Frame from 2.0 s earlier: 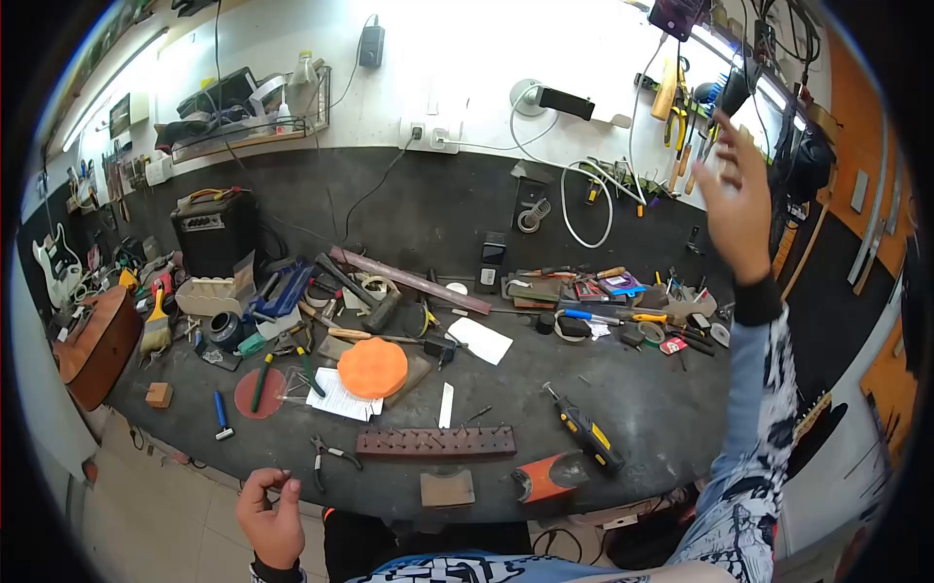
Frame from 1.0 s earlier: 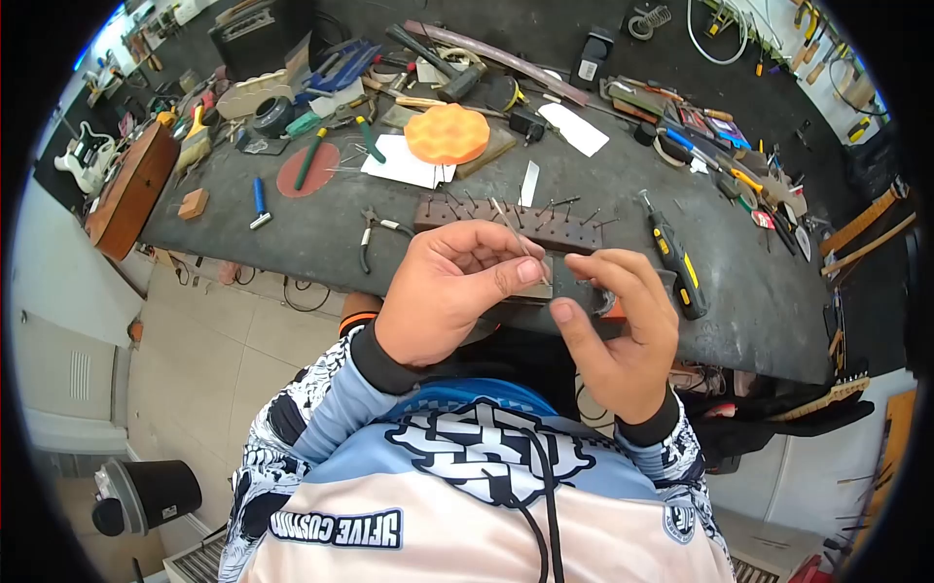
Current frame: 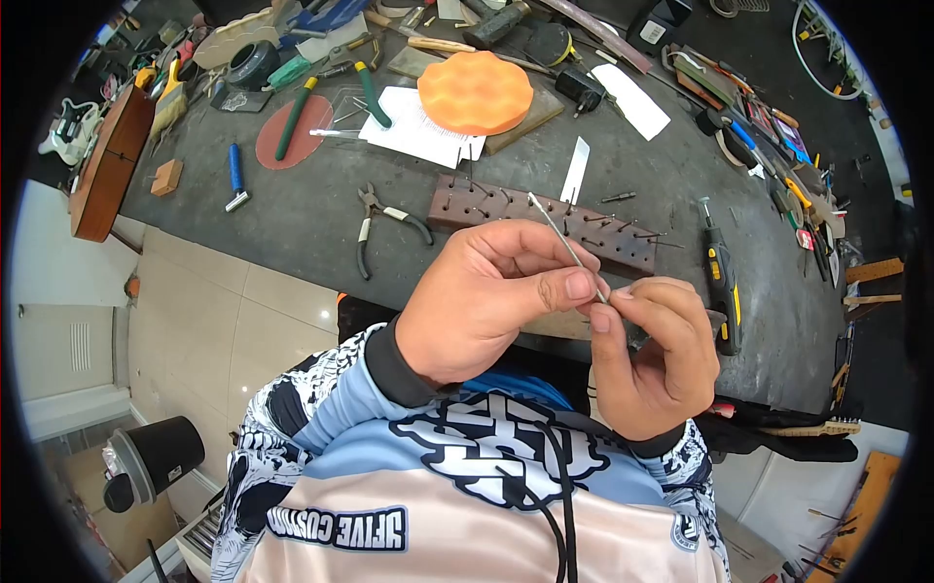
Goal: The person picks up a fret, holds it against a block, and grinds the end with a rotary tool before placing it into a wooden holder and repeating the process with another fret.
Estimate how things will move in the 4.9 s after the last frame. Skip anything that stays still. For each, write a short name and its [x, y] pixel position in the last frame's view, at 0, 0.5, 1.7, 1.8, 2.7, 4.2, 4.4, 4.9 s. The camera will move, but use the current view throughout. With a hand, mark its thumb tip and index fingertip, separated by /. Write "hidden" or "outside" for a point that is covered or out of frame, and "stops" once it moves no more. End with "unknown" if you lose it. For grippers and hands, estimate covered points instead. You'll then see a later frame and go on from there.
black and yellow rotary tool: [722, 289] [722, 289] [722, 289] [722, 289] [722, 289] [732, 319] [725, 320] [704, 329]
thin metal fret: [568, 248] [567, 263] [472, 363] [425, 349] [573, 314] [600, 324] stops

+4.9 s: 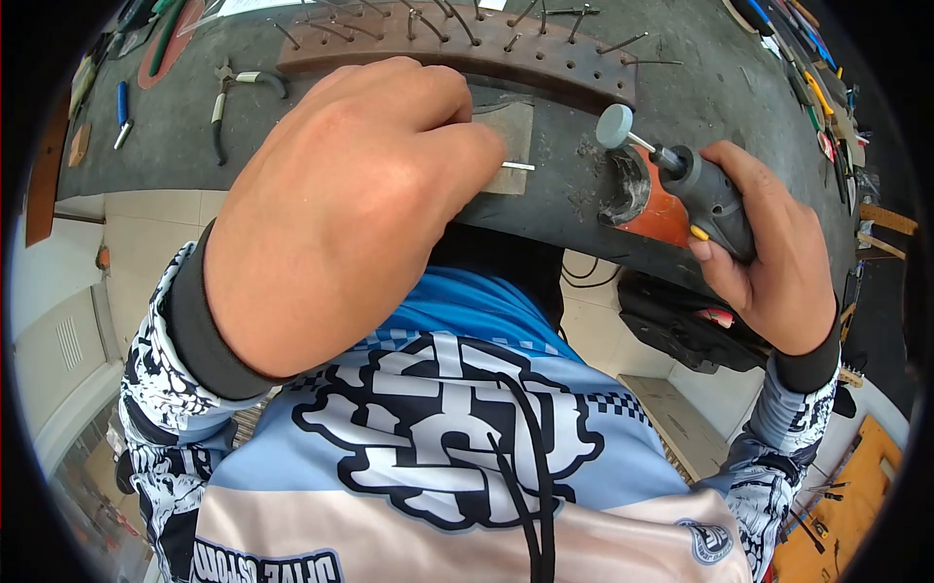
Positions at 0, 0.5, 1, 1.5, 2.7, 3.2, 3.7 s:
black and yellow rotary tool: [708, 200] [718, 185] [745, 178] [839, 189] [869, 277] [677, 180] [687, 197]
thin metal fret: [512, 165] [509, 159] [518, 156] [507, 159] [543, 155] [508, 160] [541, 165]
left hand: [426, 171]/[476, 150] [425, 159]/[472, 141] [427, 147]/[471, 138] [412, 153]/[458, 139] [458, 144]/[499, 135] [409, 163]/[458, 144] [418, 184]/[477, 153]
right hand: [700, 237]/[706, 154] [695, 226]/[712, 134] [731, 221]/[742, 115] unknown

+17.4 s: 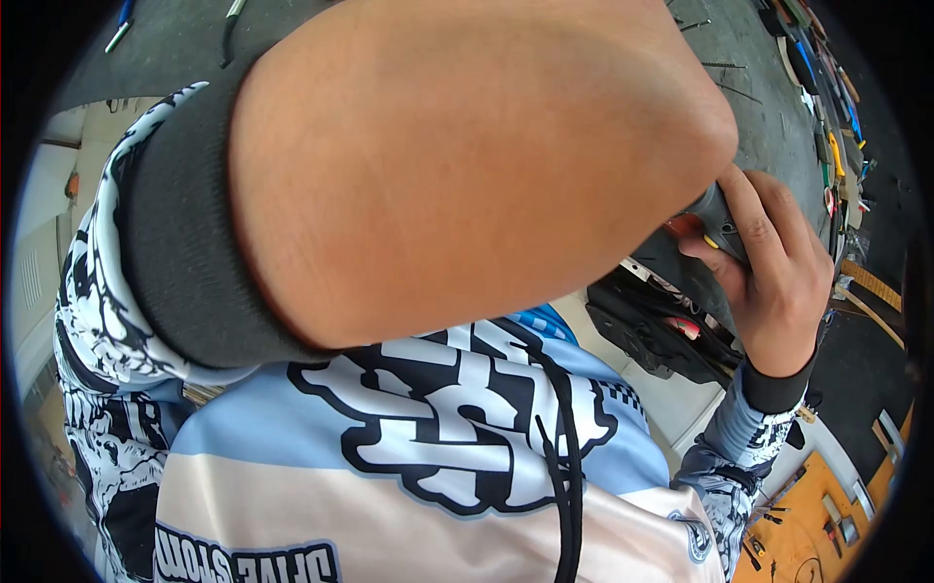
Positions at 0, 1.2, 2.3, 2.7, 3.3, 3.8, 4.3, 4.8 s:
black and yellow rotary tool: [719, 222] [722, 216] [723, 221] [828, 210] [828, 289] stops
thin metal fret: hidden hidden hidden [680, 113] [663, 99] outside hidden outside
right hand: [696, 245]/[719, 160] [699, 247]/[719, 157] [699, 247]/[724, 161] [776, 228]/[838, 148] [866, 308]/[859, 283] [842, 304]/[838, 280] stops

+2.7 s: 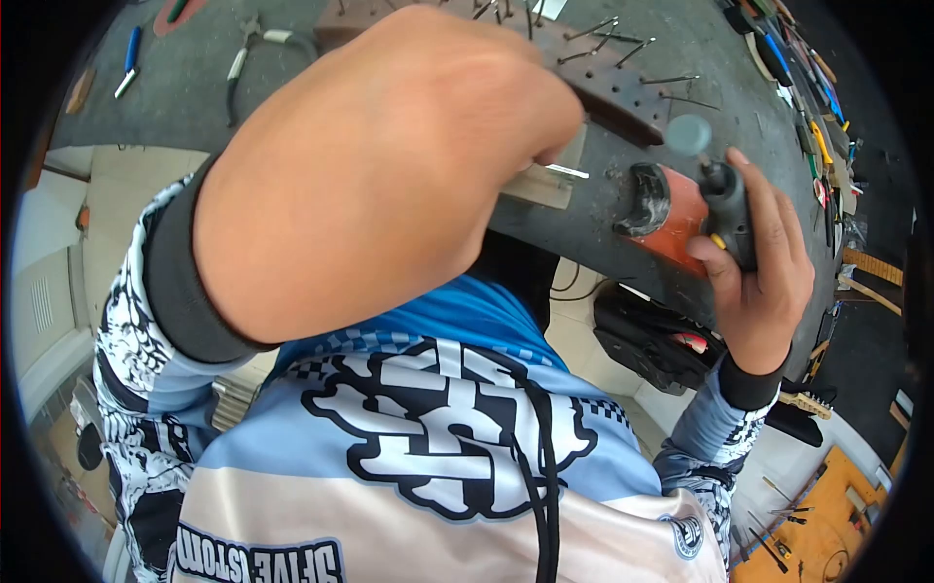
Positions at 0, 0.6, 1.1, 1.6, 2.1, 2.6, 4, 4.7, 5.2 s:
black and yellow rotary tool: [728, 211] [791, 282] [784, 285] [787, 289] [787, 284] [787, 277] [724, 243] [685, 250] [689, 248]
thin metal fret: [563, 171] [561, 157] [483, 50] outside [400, 21] [368, 28] [368, 28] [368, 28] hidden
thin metal fret: hidden hidden hidden hidden hidden hidden [569, 202] [568, 221] [576, 218]
left hand: [486, 145]/[524, 146] [508, 146]/[541, 135] outside outside [388, 25]/[394, 9] [381, 43]/outside [481, 187]/[524, 178] [471, 214]/[547, 202] [495, 228]/[549, 199]
right hand: [679, 240]/[732, 149] [833, 292]/[828, 268] [805, 294]/[804, 270] [814, 295]/[815, 274] [815, 289]/[809, 271] [810, 282]/[806, 263] [703, 282]/[740, 202] [673, 294]/[689, 207] [681, 292]/[691, 211]

